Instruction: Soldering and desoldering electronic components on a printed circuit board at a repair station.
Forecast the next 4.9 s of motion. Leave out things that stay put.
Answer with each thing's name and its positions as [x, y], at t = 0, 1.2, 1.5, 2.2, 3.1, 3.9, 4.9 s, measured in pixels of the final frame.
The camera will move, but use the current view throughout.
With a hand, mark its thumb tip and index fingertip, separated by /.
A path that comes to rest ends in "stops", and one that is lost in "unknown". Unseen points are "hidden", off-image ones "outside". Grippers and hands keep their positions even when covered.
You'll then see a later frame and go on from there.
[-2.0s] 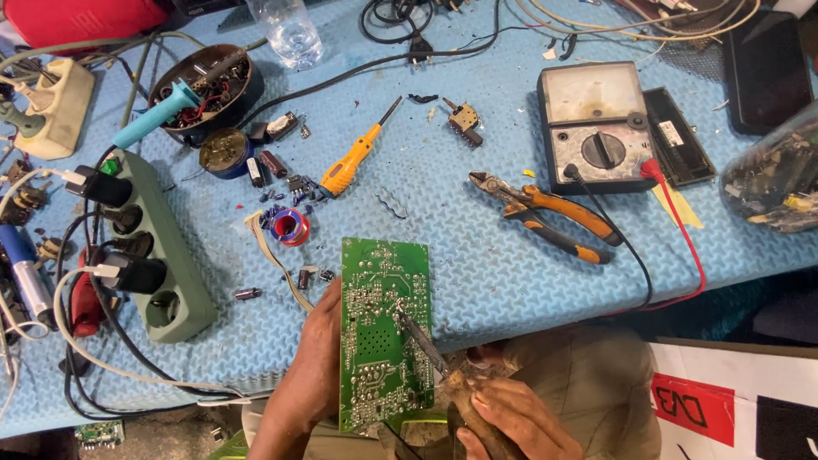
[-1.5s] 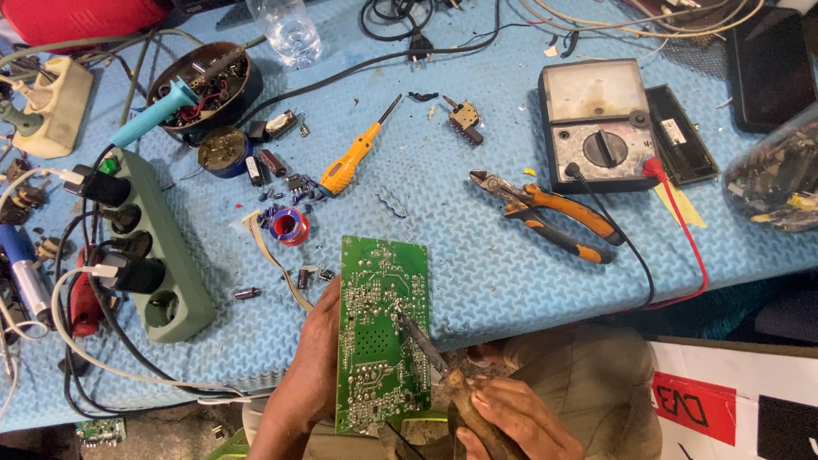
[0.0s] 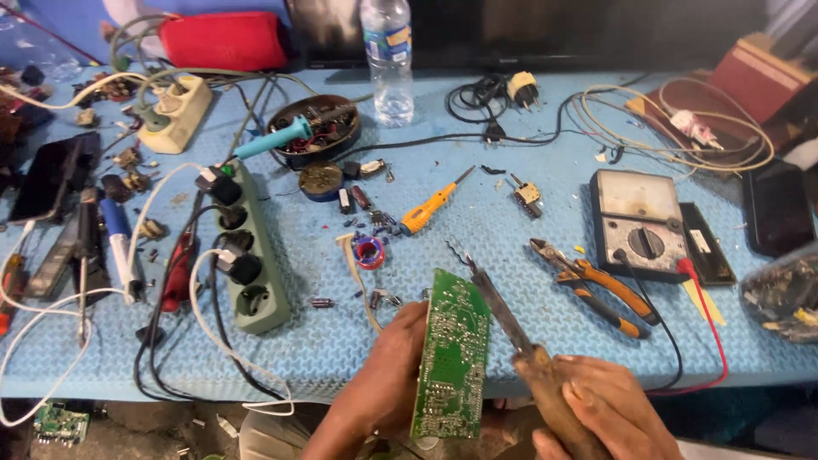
green and orange circuit board: [452, 355] [441, 359] [432, 365] [458, 358] [464, 360] stops
wooden-handled soldering iron: [533, 362] [300, 195] [298, 192] [539, 400] [508, 419] [495, 425] [492, 425]
left hand: [466, 367]/[468, 328] [420, 348]/[413, 355] [424, 349]/[410, 356] [458, 361]/[466, 318] [460, 358]/[466, 330] [460, 352]/[476, 334] [463, 352]/[478, 325]
right hand: [533, 435]/[568, 389] [288, 211]/[293, 188] [285, 207]/[291, 182] [548, 453]/[576, 414] outside/[537, 428] outside/[526, 436] outside/[506, 432]

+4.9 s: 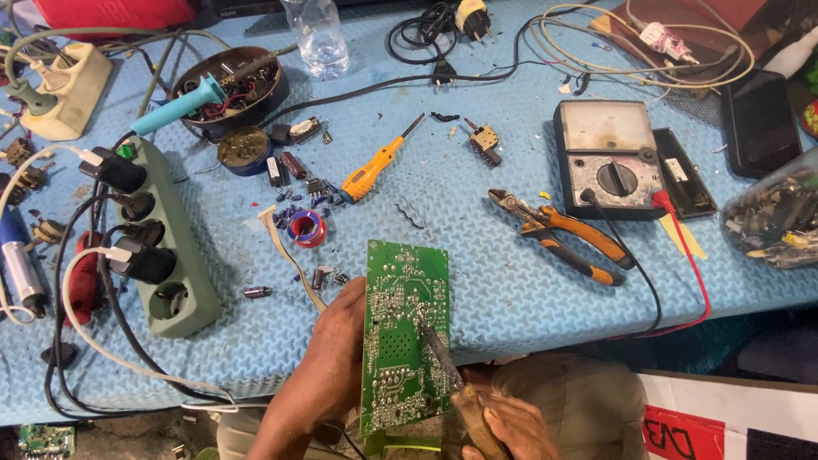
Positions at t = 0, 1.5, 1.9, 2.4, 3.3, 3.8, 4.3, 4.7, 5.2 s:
green and orange circuit board: [406, 333] [407, 336] [406, 337] [406, 338] [416, 339] [466, 311] [474, 301] [477, 300] [466, 306]
wooden-handled soldering iron: [463, 394] [462, 393] [463, 393] [463, 391] [475, 364] [517, 360] [551, 347] [563, 376] [537, 388]
left hand: [404, 330]/[418, 297] [394, 335]/[414, 289] [392, 332]/[412, 289] [401, 339]/[411, 302] [405, 340]/[406, 299] [421, 320]/[417, 305] [407, 315]/[408, 290] [414, 303]/[415, 291] [415, 302]/[411, 294]
right hand: [464, 445]/[476, 400] [465, 441]/[487, 401] [466, 438]/[493, 396] [468, 439]/[494, 396] [420, 437]/[478, 388] [493, 406]/[529, 402] [521, 394]/[564, 384] [536, 387]/[570, 382] [509, 391]/[544, 384]

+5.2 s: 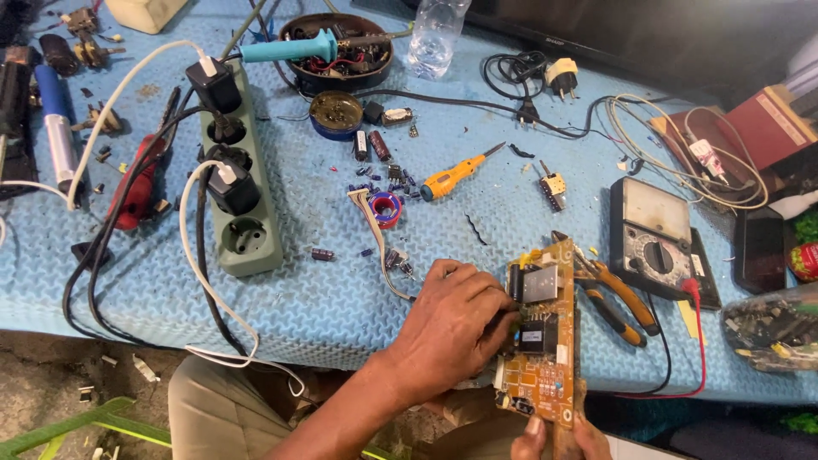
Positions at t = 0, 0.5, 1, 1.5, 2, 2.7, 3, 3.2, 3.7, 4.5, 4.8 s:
green and orange circuit board: [538, 332] [551, 333] [542, 335] [538, 325] [518, 330] [502, 337] [508, 333] [502, 333] [505, 335] [495, 335] [486, 336]
wooden-handled soldering iron: [571, 422] [597, 366] [585, 431] [591, 421] [539, 370] [535, 394] [522, 393] [519, 391] [504, 412] [497, 408] [511, 403]
left hand: [517, 317]/[509, 308] [526, 324]/[522, 309] [524, 327]/[518, 320] [511, 324]/[505, 305] [505, 323]/[502, 314] [475, 319]/[484, 335] [466, 332]/[480, 342] [486, 327]/[486, 338] [488, 320]/[496, 335] [475, 319]/[476, 336] [459, 309]/[468, 330]
right hand: [542, 418]/[580, 420] [563, 395]/[590, 388] [538, 431]/[549, 408] [552, 405]/[583, 372] [509, 409]/[531, 392] [481, 434]/[542, 406] [490, 459]/[521, 410] [483, 446]/[524, 409] outside/[518, 420] outside/[532, 425] [506, 455]/[545, 414]

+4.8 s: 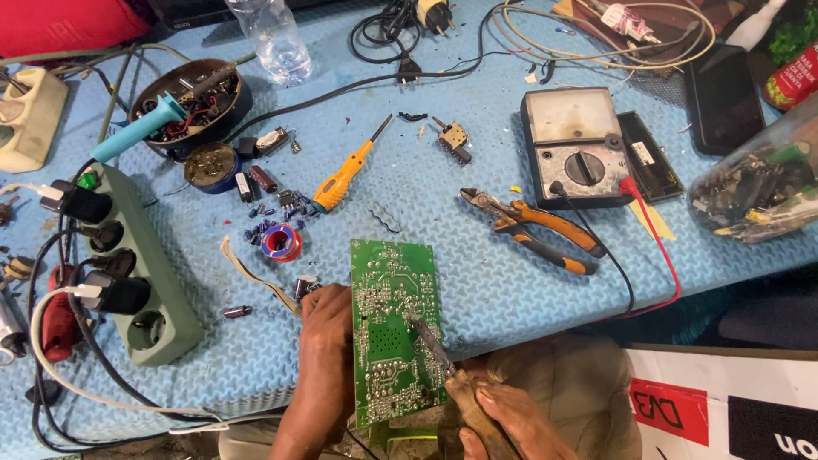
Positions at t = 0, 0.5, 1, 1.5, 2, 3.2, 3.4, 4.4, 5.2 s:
left hand: [360, 315]/[375, 333] [367, 317]/[372, 341] [372, 322]/[371, 346] [374, 328]/[370, 349] [376, 326]/[371, 341] [378, 328]/[376, 339] [376, 326]/[377, 340] [368, 322]/[368, 343] [378, 323]/[379, 330]
right hand: [468, 434]/[489, 384] [460, 439]/[484, 396] [455, 439]/[478, 396] [450, 433]/[471, 385] [449, 430]/[472, 427] [462, 430]/[476, 382] [462, 430]/[478, 384] [454, 426]/[467, 415] [458, 428]/[470, 403]

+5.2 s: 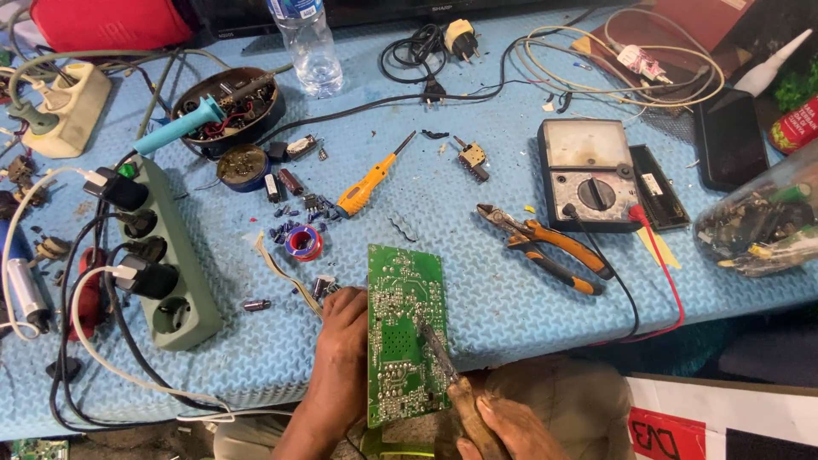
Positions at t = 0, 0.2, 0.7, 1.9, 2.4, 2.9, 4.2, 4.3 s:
left hand: [398, 321]/[398, 328] [394, 324]/[396, 318] [398, 332]/[395, 327] [410, 339]/[400, 323] [398, 333]/[402, 316] [407, 338]/[396, 328] [409, 347]/[401, 322] [409, 345]/[400, 319]
right hand: [460, 436]/[474, 412] [459, 433]/[480, 404] [460, 439]/[476, 416] [465, 435]/[490, 394] stops

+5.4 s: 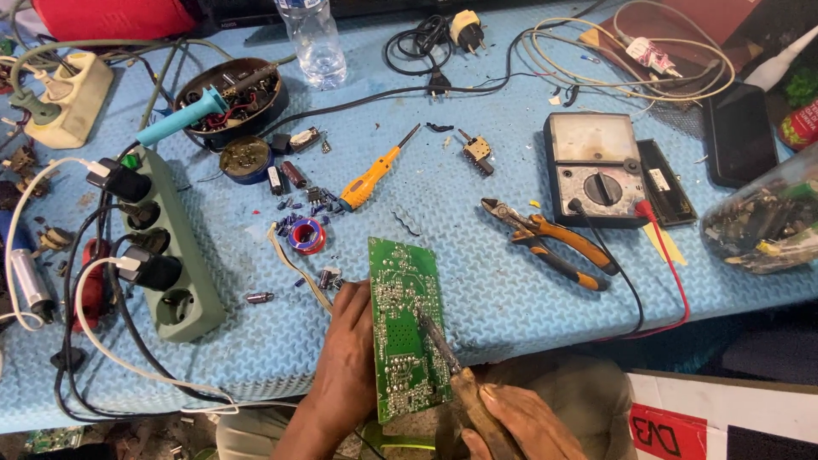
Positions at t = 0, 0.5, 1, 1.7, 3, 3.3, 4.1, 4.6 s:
left hand: [415, 332]/[406, 309] [416, 333]/[408, 312] [416, 337]/[400, 329] [408, 325]/[399, 319] [416, 334]/[412, 323] [413, 334]/[412, 324] [408, 335]/[409, 321] [407, 338]/[405, 329]
right hand: [465, 431]/[487, 386] [462, 427]/[483, 385] [465, 430]/[484, 384] [479, 416]/[489, 384] [470, 420]/[485, 390] stops

